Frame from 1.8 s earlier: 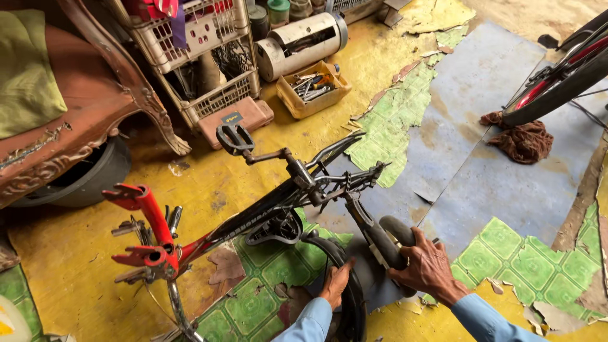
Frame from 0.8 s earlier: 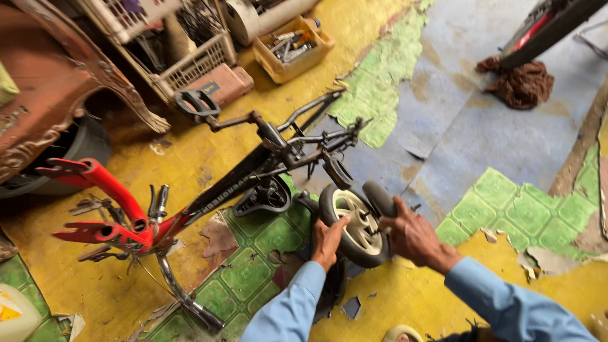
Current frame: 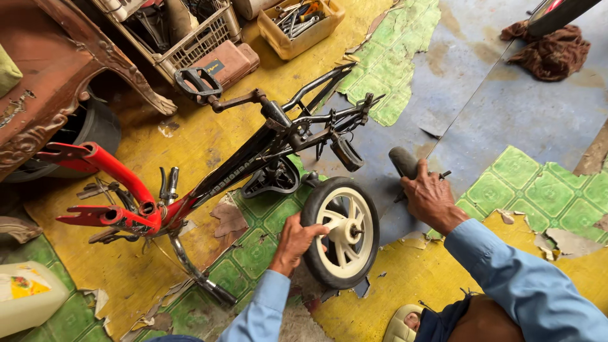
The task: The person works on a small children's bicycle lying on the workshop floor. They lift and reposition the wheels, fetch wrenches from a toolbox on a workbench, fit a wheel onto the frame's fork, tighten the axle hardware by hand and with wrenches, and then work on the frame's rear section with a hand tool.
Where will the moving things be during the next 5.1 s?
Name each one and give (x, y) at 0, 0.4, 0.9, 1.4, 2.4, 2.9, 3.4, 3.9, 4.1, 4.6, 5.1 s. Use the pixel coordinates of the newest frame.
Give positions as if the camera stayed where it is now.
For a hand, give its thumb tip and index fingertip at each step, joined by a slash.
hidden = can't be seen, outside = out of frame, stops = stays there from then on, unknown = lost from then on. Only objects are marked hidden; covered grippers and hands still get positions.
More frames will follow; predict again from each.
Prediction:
small cream-spoked wheel with plain hub: (342, 233) (314, 252) (309, 247) (300, 252) (289, 248) (298, 247) (300, 247) (300, 247) (300, 246) (284, 249) (273, 248)
small cream-spoked wheel with sprocket: (410, 173) (404, 204) (389, 210) stops
left hand: (325, 228)/(326, 219) (283, 242)/(286, 235) (264, 239)/(278, 234) (253, 224)/(265, 228) (251, 223)/(258, 230) (253, 218)/(264, 220) (255, 218)/(266, 222) (254, 217)/(266, 222) (254, 218)/(265, 222) (253, 217)/(256, 223) (272, 230)/(260, 228)
right hand: (414, 195)/(405, 185) (388, 228)/(363, 199) (357, 206)/(354, 219) (340, 218)/(337, 220) (357, 202)/(358, 199) (346, 209)/(341, 218) (345, 210)/(342, 223) (346, 210)/(342, 220) (345, 210)/(341, 219) (355, 222)/(358, 218) (349, 227)/(344, 218)

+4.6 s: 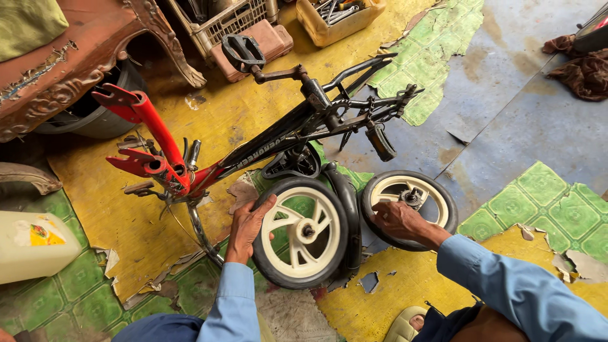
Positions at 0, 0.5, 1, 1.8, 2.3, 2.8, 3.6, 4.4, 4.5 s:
small cream-spoked wheel with plain hub: (300, 233) (289, 231) (303, 231) (276, 139) (232, 60) (175, 6) (111, 67) (85, 96) (90, 94)
left hand: (274, 196)/(274, 204) (291, 213)/(278, 209) (315, 241)/(293, 210) (225, 161)/(204, 121) (128, 72)/(121, 32) (50, 10)/outside (19, 82)/(15, 54) outside/(6, 107) (5, 127)/(14, 105)
right hand: (372, 216)/(376, 213) (366, 221)/(362, 211) (340, 227)/(341, 199) (345, 127)/(346, 73) (314, 30)/outside outside (151, 34)/outside (88, 64)/outside (100, 65)/outside

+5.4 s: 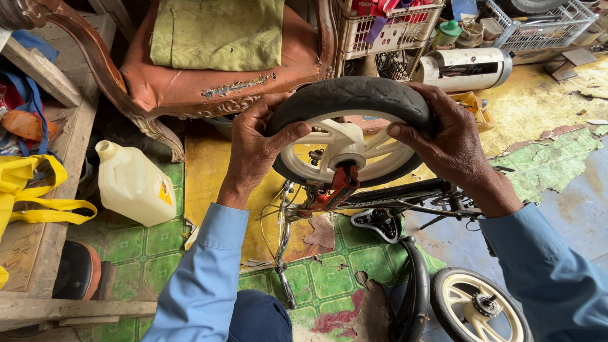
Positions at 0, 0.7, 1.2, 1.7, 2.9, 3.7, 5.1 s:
small cream-spoked wheel with plain hub: (350, 135) (349, 135) (349, 136) (365, 91) (376, 63) (357, 107) (347, 133)
left hand: (306, 128)/(297, 99) (302, 131)/(292, 108) (289, 166)/(283, 147) (283, 119)/(271, 97) (300, 77)/(273, 15) (289, 135)/(269, 84) (273, 139)/(264, 112)
right hand: (389, 130)/(399, 88) (391, 135)/(402, 85) (401, 135)/(406, 91) (442, 110)/(454, 67) (410, 140)/(467, 79) (398, 160)/(434, 111) (413, 157)/(427, 122)

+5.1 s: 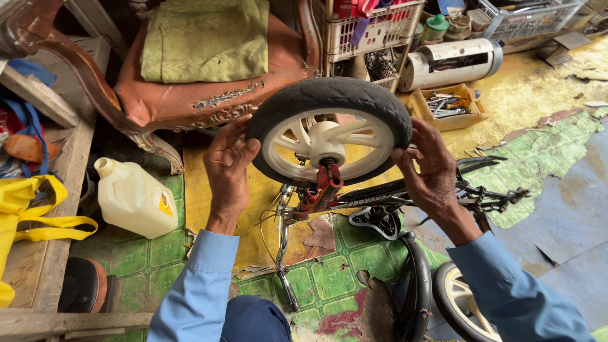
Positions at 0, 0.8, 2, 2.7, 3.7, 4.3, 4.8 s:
left hand: (257, 144)/(247, 119) (267, 129)/(257, 100) (277, 125)/(263, 94) (279, 127)/(259, 98) (274, 134)/(249, 106) (332, 170)/(290, 136) (443, 216)/(442, 190)
right hand: (395, 152)/(406, 117) (373, 178)/(381, 151) (385, 168)/(392, 142) (381, 174)/(386, 150) (397, 168)/(400, 144) (410, 173)/(410, 156) (450, 173)/(451, 154)

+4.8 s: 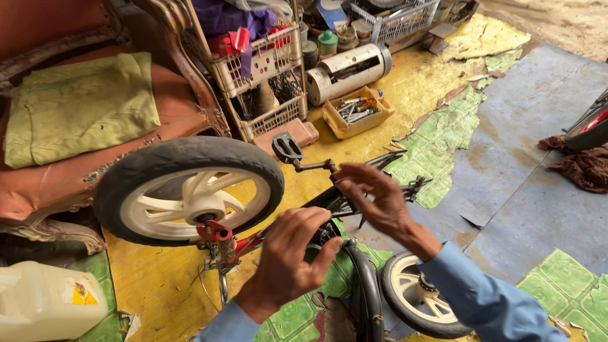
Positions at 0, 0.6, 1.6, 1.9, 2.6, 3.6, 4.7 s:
left hand: (333, 238)/(324, 214) (307, 186)/(304, 185) (354, 253)/(340, 241) (386, 272)/(364, 253) outside/(593, 133) outside outside
right hand: (344, 187)/(342, 168) (426, 166)/(424, 157) (425, 197)/(421, 190) (467, 220)/(461, 214) outside outside outside

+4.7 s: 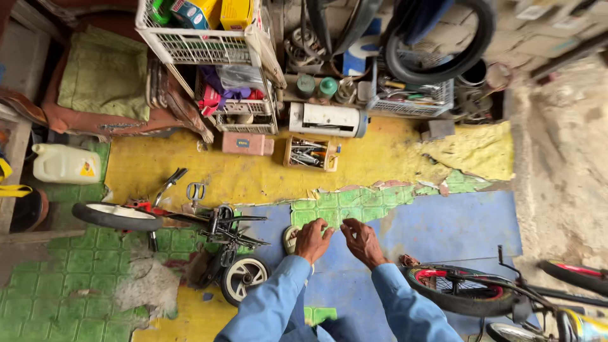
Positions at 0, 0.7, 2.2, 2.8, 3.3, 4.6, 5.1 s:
silver combination wrench: hidden hidden (305, 173) (302, 184) (304, 186) (290, 209) (230, 312)
dark ring-ended wrench: hidden hidden hidden hidden hidden (298, 191) (247, 278)
left hand: (336, 223)/(328, 219) (327, 175)/(321, 177) (306, 171)/(308, 175) (302, 176)/(307, 181) (304, 179)/(310, 186) (295, 204)/(302, 206) (228, 305)/(241, 302)
right hand: (338, 221)/(341, 216) (320, 157)/(322, 156) (315, 177)/(314, 179) (312, 144)/(312, 136) (310, 145)/(308, 139) (301, 191)/(300, 192) (247, 280)/(251, 279)

